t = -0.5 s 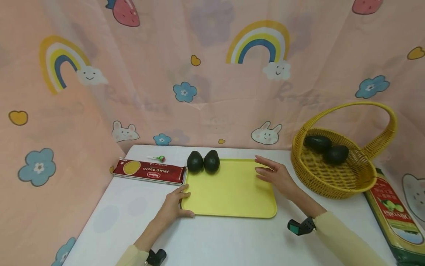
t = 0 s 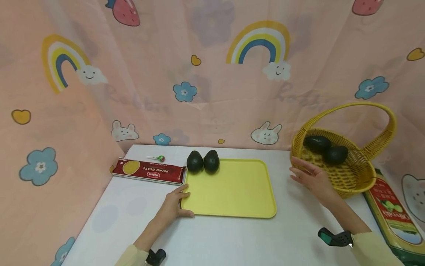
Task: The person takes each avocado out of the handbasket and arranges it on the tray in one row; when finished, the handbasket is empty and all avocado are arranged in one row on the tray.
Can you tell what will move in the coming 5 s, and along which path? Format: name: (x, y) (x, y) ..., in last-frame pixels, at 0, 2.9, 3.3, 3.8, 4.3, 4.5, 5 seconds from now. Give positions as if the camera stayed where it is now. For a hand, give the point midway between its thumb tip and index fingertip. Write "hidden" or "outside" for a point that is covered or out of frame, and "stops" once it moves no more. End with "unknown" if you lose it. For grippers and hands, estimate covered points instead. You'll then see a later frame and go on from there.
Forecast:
dark green avocado: (335, 154) (337, 158) (332, 156) (331, 157) (326, 158) (325, 159) (307, 159)
right hand: (296, 164) (348, 155) (345, 151) (338, 152) (336, 154) (336, 155) (317, 156)

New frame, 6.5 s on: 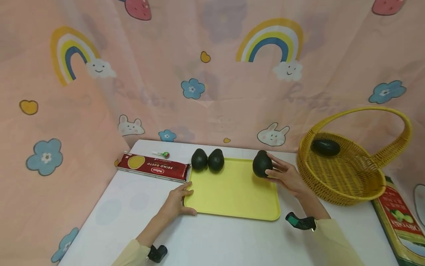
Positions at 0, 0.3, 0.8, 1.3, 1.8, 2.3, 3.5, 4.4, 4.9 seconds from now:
dark green avocado: (262, 164) (250, 167) (236, 163) (232, 162) stops
dark green avocado: (325, 147) (325, 147) (325, 147) (325, 147) (325, 147) (325, 147) (325, 147) (325, 147) (318, 154)
right hand: (272, 161) (258, 163) (244, 159) (241, 157) (248, 158) (268, 162) (347, 147) (336, 141) unknown

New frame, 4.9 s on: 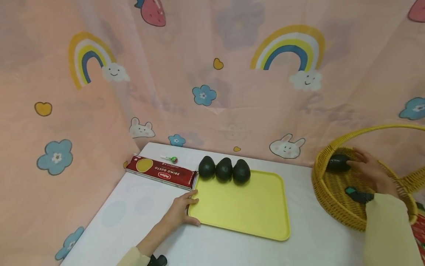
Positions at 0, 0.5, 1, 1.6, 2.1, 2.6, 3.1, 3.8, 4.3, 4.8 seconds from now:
dark green avocado: (337, 171) (330, 176) (331, 176) (333, 176) (333, 177) (342, 184) (350, 185) (351, 184) (344, 183) (327, 187)

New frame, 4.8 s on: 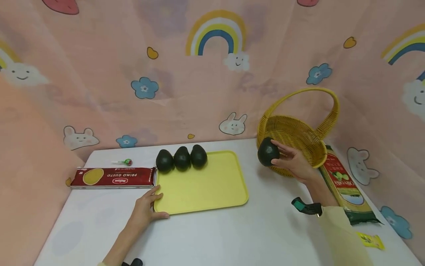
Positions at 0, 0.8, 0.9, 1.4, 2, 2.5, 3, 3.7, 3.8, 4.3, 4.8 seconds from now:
dark green avocado: (268, 152) (242, 163) (240, 165) (232, 163) (226, 163) (221, 161) (221, 159) (218, 158) stops
right hand: (276, 150) (250, 164) (247, 165) (239, 163) (233, 160) (228, 157) (229, 155) stops

